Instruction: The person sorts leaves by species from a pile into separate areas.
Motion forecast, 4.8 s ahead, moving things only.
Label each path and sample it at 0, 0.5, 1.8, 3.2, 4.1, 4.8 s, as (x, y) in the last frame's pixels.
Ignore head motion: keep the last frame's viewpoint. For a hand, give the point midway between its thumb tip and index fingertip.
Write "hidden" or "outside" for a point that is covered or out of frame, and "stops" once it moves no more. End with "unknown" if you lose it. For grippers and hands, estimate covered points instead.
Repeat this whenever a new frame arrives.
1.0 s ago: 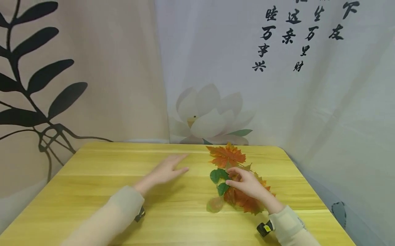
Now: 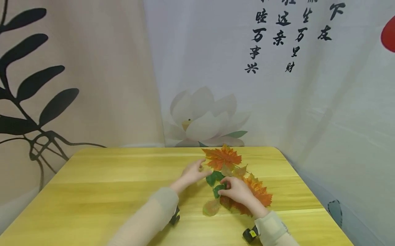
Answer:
round green leaf: (210, 180) (211, 178) (211, 178) (148, 164) (114, 171) (112, 173)
left hand: (205, 165) (207, 172) (208, 175) (146, 161) (113, 167) (111, 171)

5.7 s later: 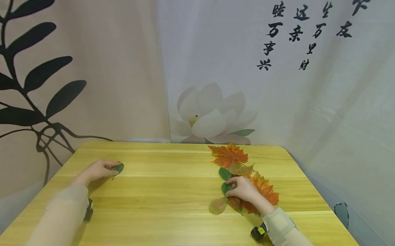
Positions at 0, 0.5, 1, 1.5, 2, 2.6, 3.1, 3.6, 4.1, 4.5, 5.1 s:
small oval green leaf: (226, 188) (226, 187) (227, 179) (217, 171) (198, 165) (170, 165) (153, 167) (142, 168) (132, 170) stops
right hand: (221, 189) (221, 186) (223, 177) (212, 170) (193, 164) (166, 164) (149, 166) (137, 166) (129, 169) stops

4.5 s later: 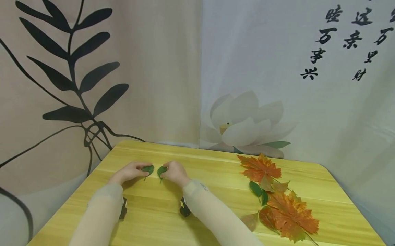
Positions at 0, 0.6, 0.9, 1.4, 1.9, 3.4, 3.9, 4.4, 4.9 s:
round green leaf: (256, 189) (256, 189) (256, 189) (256, 189) (256, 189) (256, 189) (258, 189) (254, 188) (236, 185)
curled green leaf: (265, 197) (265, 197) (265, 197) (265, 197) (265, 197) (265, 197) (266, 198) (261, 199) (253, 185)
left hand: (147, 169) (147, 169) (146, 167) (144, 164) (155, 150) (249, 178) (252, 183) (250, 183) (231, 181)
right hand: (158, 172) (158, 171) (158, 169) (167, 166) (194, 167) (264, 194) (262, 197) (260, 195) (252, 183)

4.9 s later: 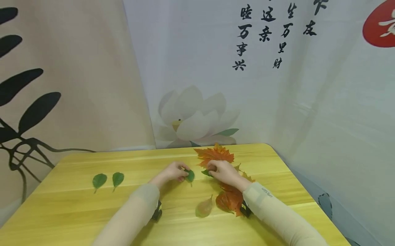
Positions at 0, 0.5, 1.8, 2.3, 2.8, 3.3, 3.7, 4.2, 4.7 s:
round green leaf: (190, 176) (189, 177) (188, 176) (180, 174) (156, 172) (140, 176) stops
curled green leaf: (207, 173) (208, 177) (208, 181) (208, 181) (207, 180) (207, 181) (207, 181) (207, 180) (208, 176)
left hand: (185, 172) (185, 173) (184, 172) (176, 170) (151, 169) (136, 172) (135, 174) stops
right hand: (203, 171) (201, 175) (201, 181) (201, 181) (201, 181) (201, 181) (201, 181) (200, 181) (201, 175)

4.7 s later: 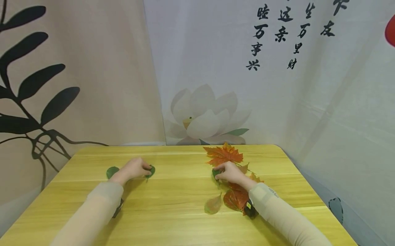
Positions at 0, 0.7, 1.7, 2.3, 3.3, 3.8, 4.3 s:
curled green leaf: (217, 174) (204, 161) (175, 165) (166, 170) (163, 171) (161, 171) (159, 172)
right hand: (210, 173) (198, 160) (170, 164) (160, 170) (158, 171) (156, 170) (157, 167)

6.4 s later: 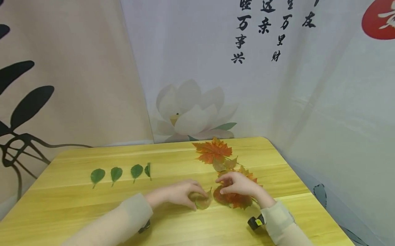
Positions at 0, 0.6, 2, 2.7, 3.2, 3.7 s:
orange-green oval leaf: (202, 200) (205, 199) (188, 188) (153, 187) (123, 190) (103, 199)
left hand: (198, 203) (199, 201) (183, 185) (148, 184) (117, 187) (99, 196)

